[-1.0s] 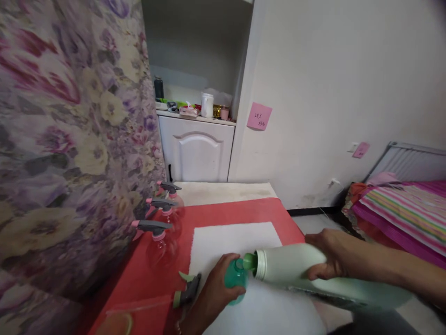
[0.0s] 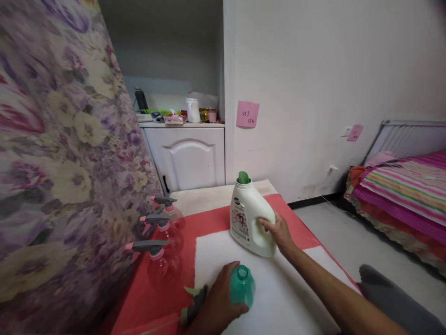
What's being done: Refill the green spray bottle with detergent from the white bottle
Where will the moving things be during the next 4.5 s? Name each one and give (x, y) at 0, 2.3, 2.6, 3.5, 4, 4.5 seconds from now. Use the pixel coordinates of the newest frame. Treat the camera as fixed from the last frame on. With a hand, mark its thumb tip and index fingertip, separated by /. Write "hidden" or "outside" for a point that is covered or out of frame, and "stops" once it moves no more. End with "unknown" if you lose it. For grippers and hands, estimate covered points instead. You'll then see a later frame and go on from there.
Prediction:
green spray bottle: (242, 287) (266, 296) (268, 296) (267, 296) (268, 297) (271, 296)
gray spray head with green trigger: (196, 303) (226, 273) (242, 237) (265, 251) (268, 269) (265, 268)
left hand: (242, 313)/(240, 265) (221, 285)/(224, 273) (258, 259)/(243, 242) (280, 267)/(268, 254) (281, 280)/(270, 272) (278, 278)/(269, 277)
right hand: (260, 219)/(264, 217) (264, 327)/(267, 272) (266, 328)/(267, 271) (266, 328)/(267, 271) (266, 327)/(267, 271) (267, 322)/(267, 272)

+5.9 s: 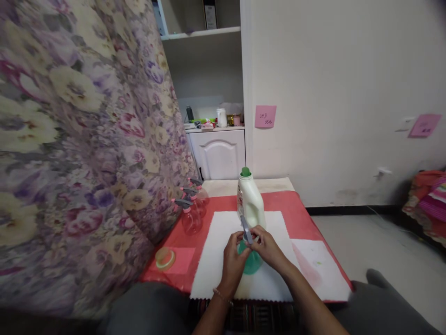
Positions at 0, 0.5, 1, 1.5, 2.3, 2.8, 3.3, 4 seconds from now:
left hand: (248, 247)/(246, 234) (241, 234)/(244, 232) (250, 228)/(245, 236) stops

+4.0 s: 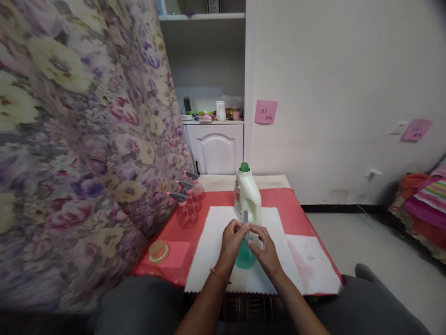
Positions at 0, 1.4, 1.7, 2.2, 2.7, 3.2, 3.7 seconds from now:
green spray bottle: (245, 255) (245, 252) (244, 251) (252, 251) (253, 252) (257, 251) (258, 251)
gray spray head with green trigger: (246, 224) (246, 225) (245, 225) (251, 225) (253, 227) (257, 227) (258, 228)
left hand: (249, 224)/(244, 232) (244, 224)/(244, 231) (234, 239)/(238, 238) (243, 251)/(246, 248) (242, 260)/(243, 242) (246, 264)/(248, 249) (229, 250)/(230, 240)
right hand: (249, 240)/(249, 231) (247, 256)/(252, 235) (247, 262)/(252, 240) (258, 260)/(259, 237) (258, 263)/(262, 241) (267, 257)/(265, 237) (252, 259)/(266, 237)

